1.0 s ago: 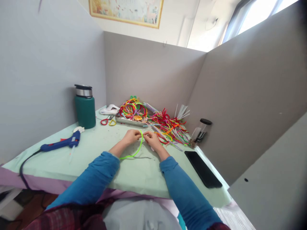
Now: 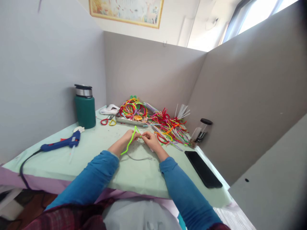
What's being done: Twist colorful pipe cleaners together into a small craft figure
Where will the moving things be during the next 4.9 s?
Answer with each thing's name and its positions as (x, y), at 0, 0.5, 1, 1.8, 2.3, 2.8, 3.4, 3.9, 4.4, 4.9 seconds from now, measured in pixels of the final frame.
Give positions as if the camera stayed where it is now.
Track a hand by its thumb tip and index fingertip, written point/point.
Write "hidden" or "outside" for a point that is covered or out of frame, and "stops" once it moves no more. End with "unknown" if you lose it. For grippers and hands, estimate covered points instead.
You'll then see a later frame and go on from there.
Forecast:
lime green pipe cleaner: (131, 139) (132, 137) (135, 137) (122, 131) (122, 133) (135, 142) (136, 142) (137, 140) stops
left hand: (143, 134)/(138, 138) (142, 134)/(139, 136) (144, 135)/(143, 134) (142, 135)/(142, 136) (143, 135)/(140, 138) (145, 134)/(139, 139) (141, 137)/(141, 137) stops

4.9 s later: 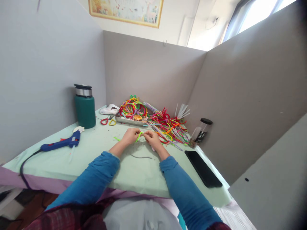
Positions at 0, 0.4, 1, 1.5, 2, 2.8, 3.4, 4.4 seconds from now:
lime green pipe cleaner: (137, 139) (136, 138) (134, 135) (140, 132) (125, 129) (120, 130) (120, 133) (121, 137)
left hand: (143, 135)/(141, 136) (142, 134)/(139, 138) (140, 125)/(138, 134) (140, 126)/(139, 129) (142, 135)/(142, 135) (141, 135)/(142, 135) (142, 135)/(141, 138) (141, 137)/(142, 138)

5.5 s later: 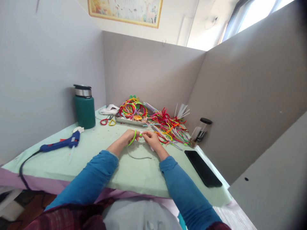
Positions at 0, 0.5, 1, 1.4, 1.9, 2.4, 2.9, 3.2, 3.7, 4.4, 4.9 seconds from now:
lime green pipe cleaner: (134, 137) (133, 132) (128, 135) (130, 137) (127, 133) (130, 134) (124, 133) (115, 144) (132, 144) (134, 143) (135, 140)
left hand: (142, 131)/(140, 138) (140, 124)/(138, 132) (143, 133)/(138, 136) (143, 134)/(138, 137) (141, 132)/(138, 136) (142, 134)/(143, 133) (142, 134)/(142, 135) (142, 134)/(141, 136) (142, 135)/(140, 138) (142, 138)/(141, 139) (144, 135)/(140, 139)

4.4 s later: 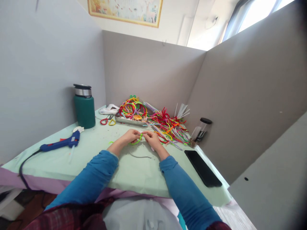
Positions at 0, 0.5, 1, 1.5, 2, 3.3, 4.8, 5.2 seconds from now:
lime green pipe cleaner: (134, 143) (135, 140) (128, 134) (137, 149) (132, 141) (126, 134) (123, 135) (126, 137)
left hand: (142, 138)/(141, 138) (144, 135)/(140, 139) (139, 123)/(142, 137) (145, 133)/(141, 138) (144, 135)/(139, 139) (143, 131)/(140, 136) (142, 134)/(142, 134) (142, 134)/(141, 135)

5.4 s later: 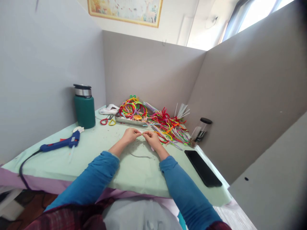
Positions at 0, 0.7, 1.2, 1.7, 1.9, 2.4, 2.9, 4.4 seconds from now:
lime green pipe cleaner: (128, 139) (133, 142) (133, 144) (133, 145) (133, 145) (133, 145) (134, 141) (136, 147)

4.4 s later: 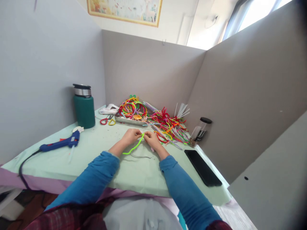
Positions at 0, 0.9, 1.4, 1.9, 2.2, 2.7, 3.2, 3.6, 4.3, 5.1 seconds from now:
lime green pipe cleaner: (136, 146) (134, 142) (131, 137) (129, 135) (130, 134) (128, 132) (130, 134) (134, 140) (130, 134) (120, 135)

